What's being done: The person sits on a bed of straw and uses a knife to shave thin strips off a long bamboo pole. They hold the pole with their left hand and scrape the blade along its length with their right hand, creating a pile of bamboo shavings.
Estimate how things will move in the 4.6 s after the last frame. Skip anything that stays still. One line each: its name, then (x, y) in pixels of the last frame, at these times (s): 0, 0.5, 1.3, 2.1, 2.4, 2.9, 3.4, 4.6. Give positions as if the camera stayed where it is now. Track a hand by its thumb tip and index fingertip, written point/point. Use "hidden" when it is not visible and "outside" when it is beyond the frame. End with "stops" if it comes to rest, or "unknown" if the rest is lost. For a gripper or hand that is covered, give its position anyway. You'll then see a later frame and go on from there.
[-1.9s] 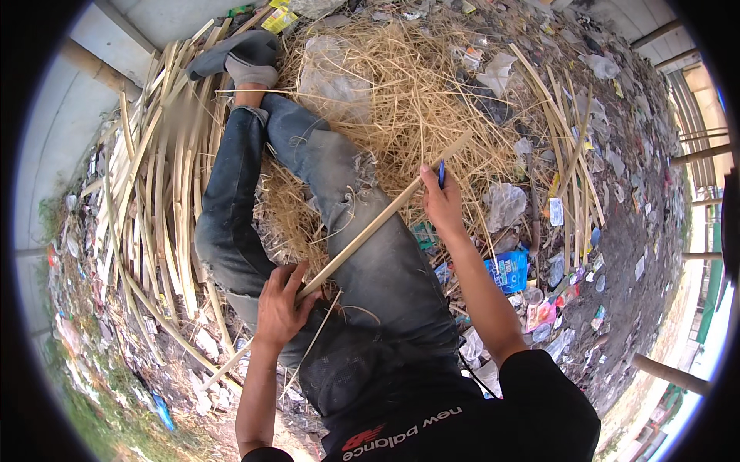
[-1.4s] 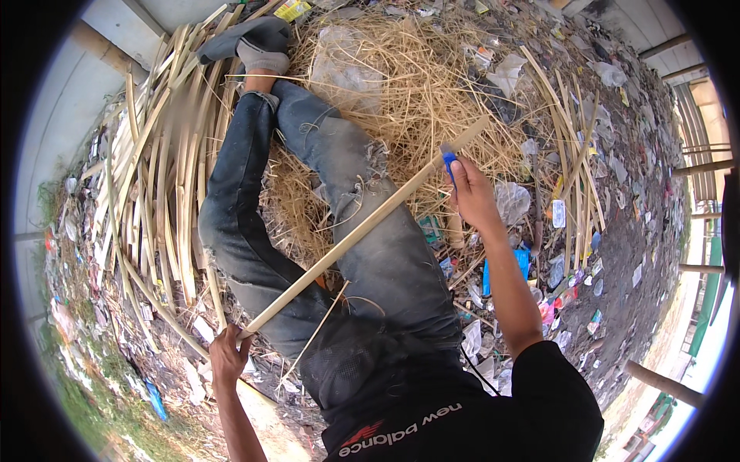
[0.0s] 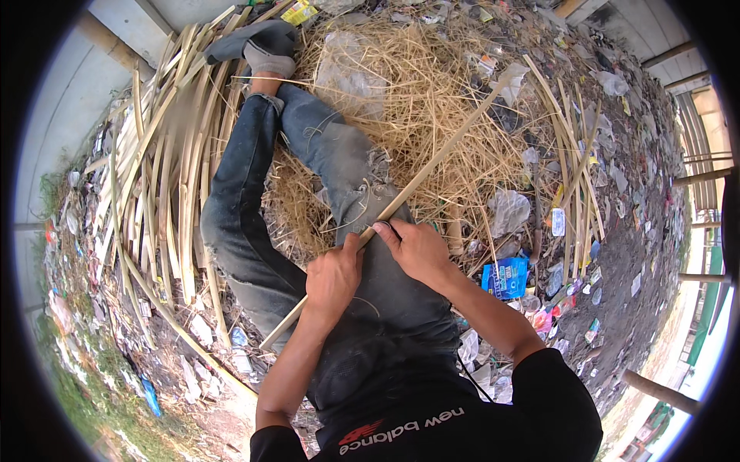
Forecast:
shaved flat bamboo strip: (395, 204) (390, 192) (403, 204) (402, 201) (400, 202) (411, 201) (411, 199) (406, 196)
blue utility knife: (387, 225) (426, 184) (403, 220) (404, 220) (379, 243) (413, 221) (453, 199) (424, 213)
left hand: (359, 253)/(349, 246) (317, 316)/(311, 300) (340, 298)/(333, 276) (341, 300)/(331, 275) (337, 292)/(332, 273) (352, 288)/(336, 255) (355, 286)/(338, 256) (348, 273)/(343, 265)
right hand: (377, 229)/(392, 236) (419, 178)/(427, 194) (396, 221)/(407, 233) (388, 225)/(404, 230) (372, 257)/(383, 253) (393, 231)/(412, 233) (440, 196)/(444, 208) (421, 208)/(428, 231)

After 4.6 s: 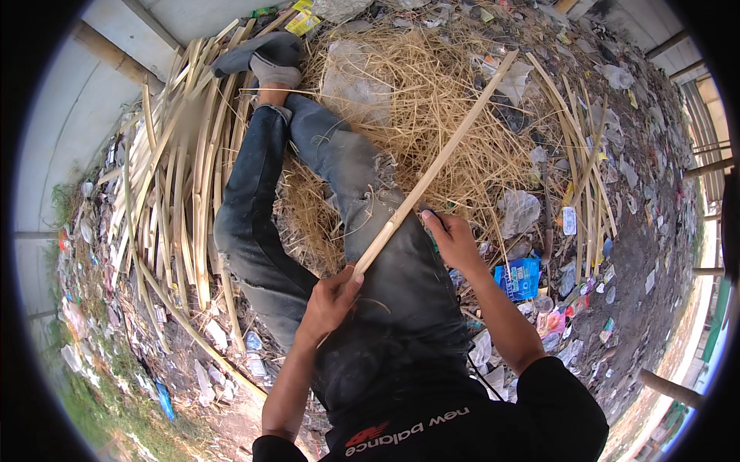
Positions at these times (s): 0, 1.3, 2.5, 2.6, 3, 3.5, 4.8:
shaved flat bamboo strip: (412, 200) (408, 189) (414, 190) (415, 188) (415, 193) (415, 189) (408, 171)
blue utility knife: (430, 216) (419, 221) (439, 207) (434, 210) (409, 239) (422, 214) (427, 225)
left hand: (358, 277)/(353, 270) (367, 268)/(361, 275) (367, 270)/(359, 254) (369, 270)/(358, 251) (375, 272)/(362, 253) (377, 269)/(360, 248) (376, 263)/(357, 245)
right hand: (427, 211)/(435, 234) (402, 226)/(420, 238) (419, 214)/(426, 211) (422, 210)/(430, 213) (402, 244)/(417, 253) (416, 213)/(431, 224) (407, 232)/(423, 237)

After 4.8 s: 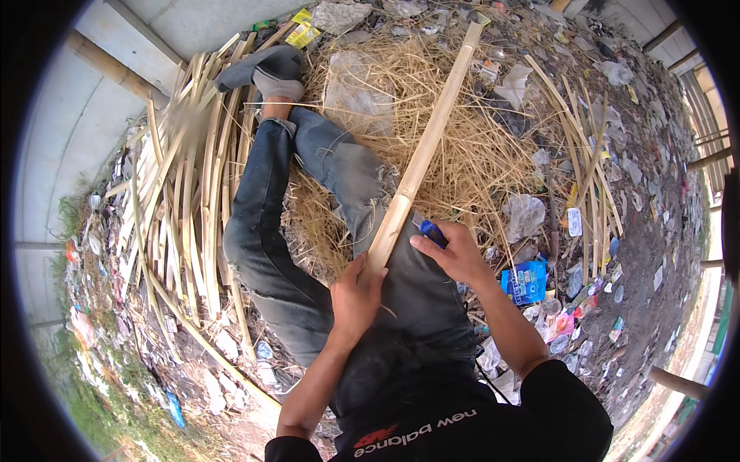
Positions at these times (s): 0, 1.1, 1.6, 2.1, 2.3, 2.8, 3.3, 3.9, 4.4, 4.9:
shaved flat bamboo strip: (413, 179) (399, 143) (323, 112) (236, 248) (303, 307) (366, 279) (348, 301) (344, 303) (348, 298) (351, 295)
blue utility knife: (432, 232) (379, 255) (386, 241) (437, 241) (438, 233) (410, 242) (410, 243) (479, 194) (465, 204) (463, 205)
left hand: (384, 270)/(365, 253) (363, 262)/(345, 243) (365, 254)/(336, 226) (328, 256)/(310, 233) (356, 281)/(341, 278) (389, 262)/(372, 267) (371, 289)/(350, 292) (354, 301)/(338, 302) (326, 268)/(328, 261) (354, 295)/(350, 282)
right hand: (413, 240)/(429, 244) (373, 259)/(375, 250) (363, 251)/(369, 227) (441, 249)/(424, 233) (439, 240)/(426, 225) (406, 248)/(415, 240) (403, 246)/(422, 257) (471, 191)/(471, 211) (443, 202)/(441, 210) (442, 203)/(440, 214)

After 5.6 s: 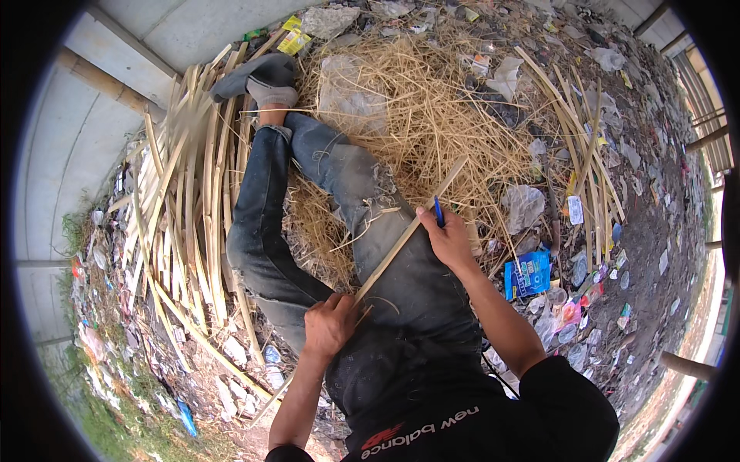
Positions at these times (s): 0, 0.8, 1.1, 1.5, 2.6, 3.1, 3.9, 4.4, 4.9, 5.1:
shaved flat bamboo strip: (368, 285) (419, 255) (435, 240) (576, 100) hidden hidden hidden hidden hidden hidden
blue utility knife: (438, 213) (531, 199) (588, 206) (639, 232) hidden hidden hidden hidden hidden hidden
wide pale bamboo strip: hidden hidden hidden hidden hidden hidden (230, 232) (208, 237) (165, 306) (140, 318)
left hand: (354, 306)/(351, 303) (294, 335)/(289, 329) (222, 281)/(224, 278) (183, 274)/(172, 260) (258, 321)/(251, 319) (277, 339)/(276, 338) (266, 304)/(252, 303) (258, 324)/(247, 325) (235, 396)/(240, 404) (219, 386)/(226, 393)
right hand: (413, 216)/(427, 220) (543, 161)/(536, 171) (607, 180)/(597, 186) (657, 227)/(649, 225) (453, 229)/(451, 224) (451, 211)/(449, 210) (454, 234)/(455, 231) (516, 251)/(518, 249) (495, 242)/(498, 238) (490, 244)/(493, 239)

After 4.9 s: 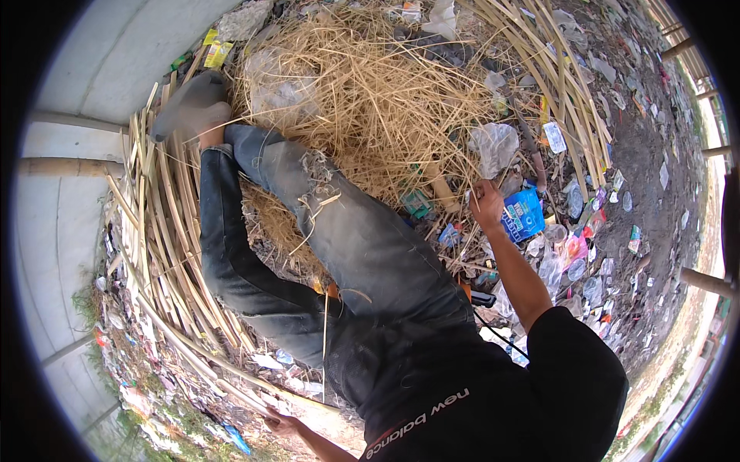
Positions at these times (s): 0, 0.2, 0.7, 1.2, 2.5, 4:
wide pale bamboo strip: (179, 344) (161, 364) (180, 206) (172, 218) stops
crumpled translucent plastic bag: (494, 148) (494, 148) (494, 148) (508, 140) stops
left hand: (265, 407)/(273, 413) (247, 403)/(256, 406) (229, 309)/(231, 316) (232, 304)/(237, 318) stops
right hand: (474, 192)/(476, 187) (469, 195)/(471, 189) (433, 213)/(432, 209) (507, 157)/(516, 141) (497, 159)/(497, 157) (494, 166)/(494, 167)

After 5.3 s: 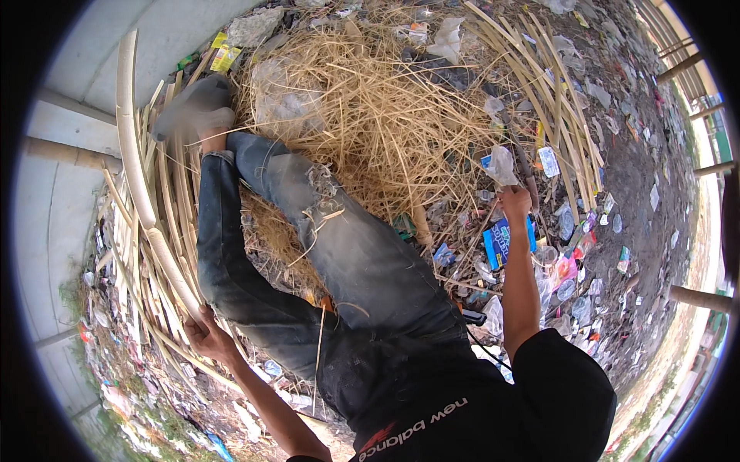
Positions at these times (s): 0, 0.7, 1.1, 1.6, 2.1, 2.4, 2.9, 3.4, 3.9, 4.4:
wide pale bamboo strip: (146, 214) (265, 180) (299, 189) (230, 185) (120, 97) (113, 60) (159, 54) (173, 18) (150, 14) (126, 5)
machete with wooden handle: (524, 163) (524, 163) (524, 163) (524, 163) (523, 157) (518, 157) (527, 111) outside outside outside
left hand: (200, 306)/(201, 315) (253, 207)/(230, 182) (300, 203)/(283, 185) (132, 185)/(145, 150) unknown
right hand: (506, 187)/(503, 192) (445, 154)/(443, 144) (403, 133)/(393, 135) (384, 147)/(370, 156) (530, 174)/(534, 171) (533, 186)/(535, 181) (551, 147)/(559, 145) (453, 48)/(423, 47) (329, 69)/(324, 77) (373, 74)/(367, 94)

